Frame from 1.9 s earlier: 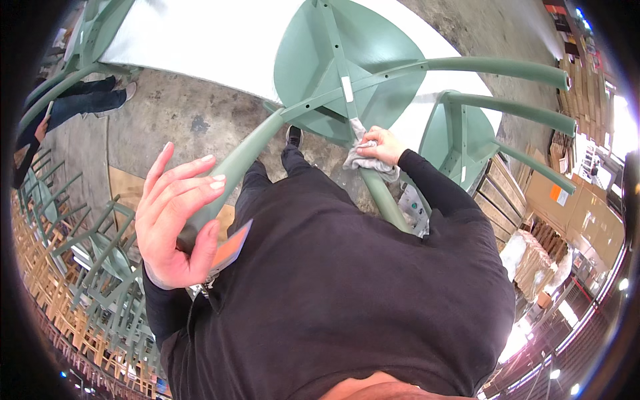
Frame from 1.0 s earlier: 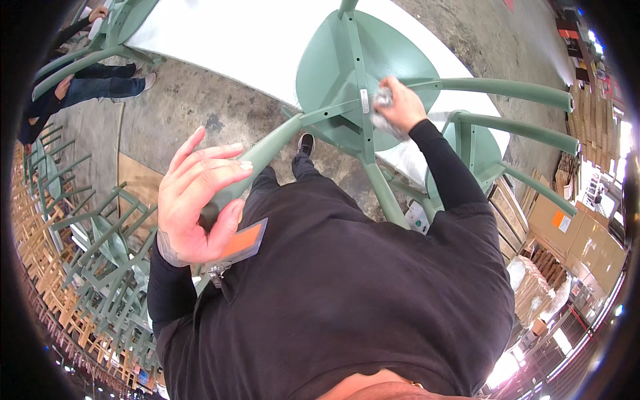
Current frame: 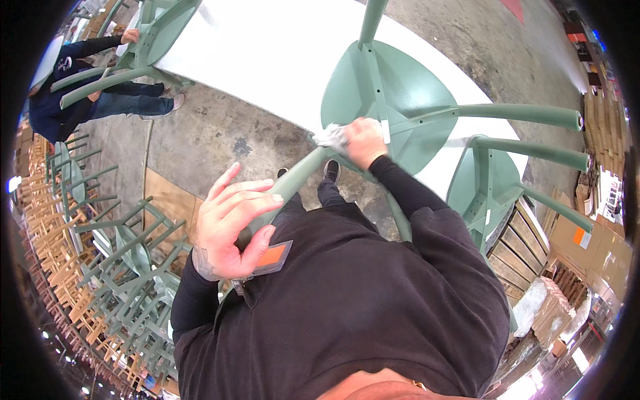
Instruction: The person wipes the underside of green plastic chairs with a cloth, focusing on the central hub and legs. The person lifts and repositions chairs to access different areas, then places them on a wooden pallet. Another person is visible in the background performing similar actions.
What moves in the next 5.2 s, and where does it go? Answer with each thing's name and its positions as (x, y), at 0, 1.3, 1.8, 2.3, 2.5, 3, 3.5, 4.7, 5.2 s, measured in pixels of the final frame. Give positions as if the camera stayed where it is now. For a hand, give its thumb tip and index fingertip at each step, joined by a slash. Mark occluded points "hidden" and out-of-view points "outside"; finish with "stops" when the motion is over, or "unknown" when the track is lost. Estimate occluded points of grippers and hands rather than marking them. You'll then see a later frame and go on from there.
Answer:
grey wiping cloth: (333, 138) (327, 78) (275, 91) outside outside (361, 47) (358, 77) (363, 110) (364, 80)
left hand: (257, 229)/(276, 204) (278, 258)/(295, 224) (290, 110)/(287, 61) outside outside (368, 33)/(372, 24) (359, 103)/(351, 90) (349, 124)/(359, 121) (356, 97)/(361, 87)
right hand: (347, 141)/(350, 132) (348, 53)/(338, 53) (298, 73)/(272, 71) (312, 205)/(337, 161) (273, 190)/(304, 174) (286, 187)/(299, 187) (284, 195)/(310, 181) (377, 112)/(396, 109) (377, 109)/(392, 112)

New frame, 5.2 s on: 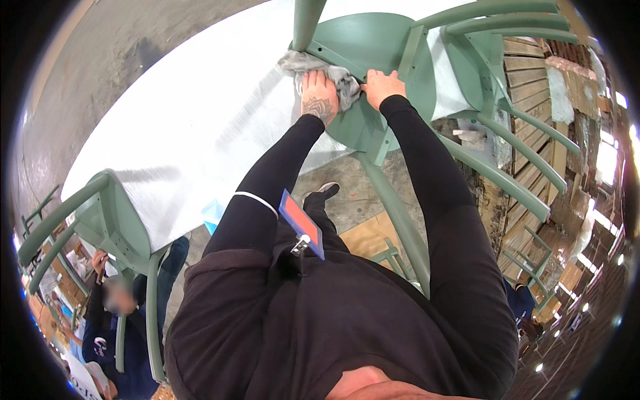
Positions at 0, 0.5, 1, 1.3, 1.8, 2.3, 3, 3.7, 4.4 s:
grey wiping cloth: (325, 73) (340, 83) (355, 118) (346, 89) (346, 97) (351, 112) (351, 127) (352, 114) (333, 92)
left hand: (335, 93)/(328, 80) (344, 99)/(339, 86) (348, 143)/(356, 126) (359, 107)/(354, 94) (353, 115)/(357, 102) (355, 141)/(362, 128) (345, 158)/(357, 144) (352, 144)/(359, 135) (333, 98)/(319, 70)
right hand: (361, 86)/(372, 75) (424, 233)/(430, 197) (391, 233)/(399, 219) (391, 231)/(399, 219) (393, 232)/(400, 220) (393, 230)/(400, 219) (390, 231)/(398, 220) (392, 229)/(399, 220) (391, 234)/(398, 223)

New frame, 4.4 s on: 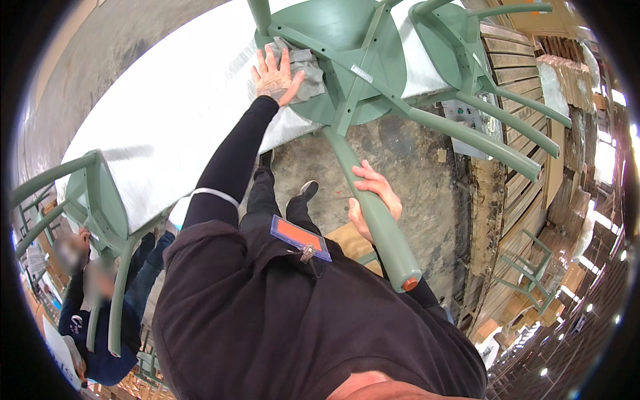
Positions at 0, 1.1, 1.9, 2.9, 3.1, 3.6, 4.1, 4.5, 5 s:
grey wiping cloth: (298, 70) (307, 85) (284, 53) (359, 180) (379, 129) (345, 117) (339, 131) (357, 112) (349, 128)
left hand: (298, 76)/(285, 50) (292, 94)/(294, 70) (288, 63)/(278, 50) (341, 209)/(334, 184) (353, 203)/(352, 174) (352, 199)/(364, 192) stops
right hand: (353, 201)/(358, 185) (351, 204)/(359, 188) (350, 201)/(358, 186) (361, 178)/(365, 163) (375, 129)/(399, 125) (335, 134)/(338, 122) (332, 144)/(332, 131) (340, 126)/(341, 105) (338, 135)/(335, 114)

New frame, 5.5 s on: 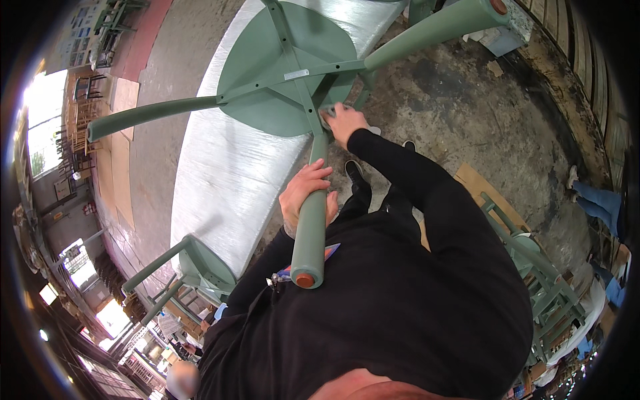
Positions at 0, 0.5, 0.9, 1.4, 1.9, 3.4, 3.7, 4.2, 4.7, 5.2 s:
grey wiping cloth: (337, 112) (371, 98) (332, 76) (318, 110) (331, 133) (324, 45) (322, 35) (330, 50) (345, 55) (336, 41)
left hand: (329, 192)/(325, 181) (327, 191)/(323, 181) (327, 192)/(324, 182) (329, 192)/(324, 182) (331, 192)/(323, 178) (333, 209)/(317, 207) (337, 212)/(321, 211) (338, 215)/(321, 214) stops
right hand: (332, 122)/(323, 110) (366, 98)/(366, 88) (332, 78)/(339, 82) (323, 106)/(325, 103) (323, 123)/(323, 125) (330, 53)/(310, 47) (307, 25)/(298, 15) (330, 50)/(316, 47) (352, 55)/(337, 58) (325, 38)/(311, 30)

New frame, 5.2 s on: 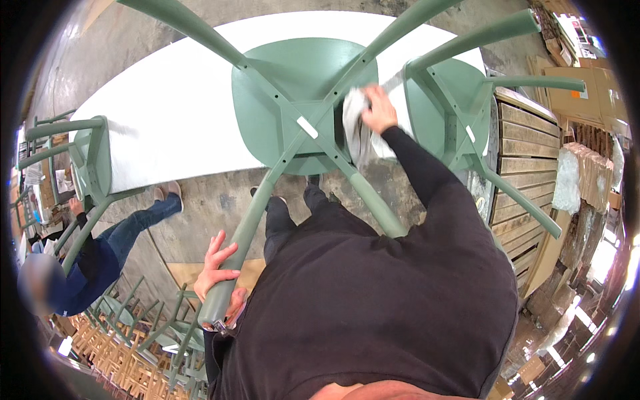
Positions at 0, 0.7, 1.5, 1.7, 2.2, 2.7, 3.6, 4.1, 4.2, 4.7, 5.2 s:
grey wiping cloth: (360, 125) (364, 95) (347, 130) (363, 156) (356, 109) (370, 76) (362, 92) (323, 55) (324, 53) (293, 81) (259, 58)
right hand: (358, 115)/(358, 96) (376, 75)/(376, 64) (355, 125)/(348, 109) (374, 161)/(358, 153) (346, 133)/(344, 102) (368, 81)/(374, 63) (365, 107)/(362, 88) (332, 63)/(328, 44) (319, 68)/(317, 52) (309, 92)/(293, 90) (259, 55)/(250, 51)

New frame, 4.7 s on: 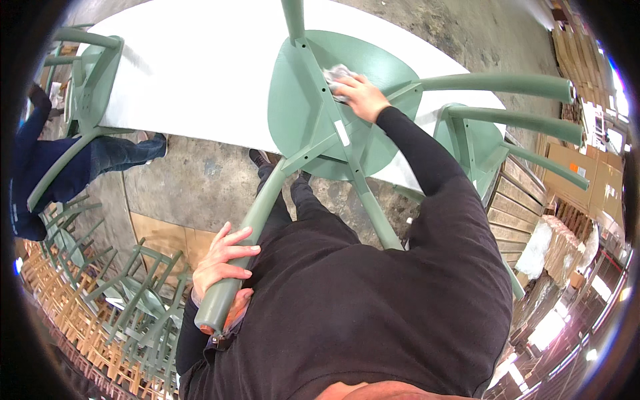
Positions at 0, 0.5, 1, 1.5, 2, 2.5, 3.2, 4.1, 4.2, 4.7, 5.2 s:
grey wiping cloth: (339, 80) (313, 42) (318, 33) (381, 73) (342, 55) (354, 87) (354, 89) (322, 32) (322, 41) (344, 85) (401, 69)
right hand: (350, 97)/(335, 88) (315, 38)/(307, 30) (315, 48)/(305, 39) (396, 64)/(399, 60) (358, 49)/(354, 43) (361, 91)/(367, 82) (369, 84)/(374, 77) (320, 50)/(316, 35) (322, 56)/(313, 41) (356, 95)/(343, 98) (396, 76)/(400, 71)

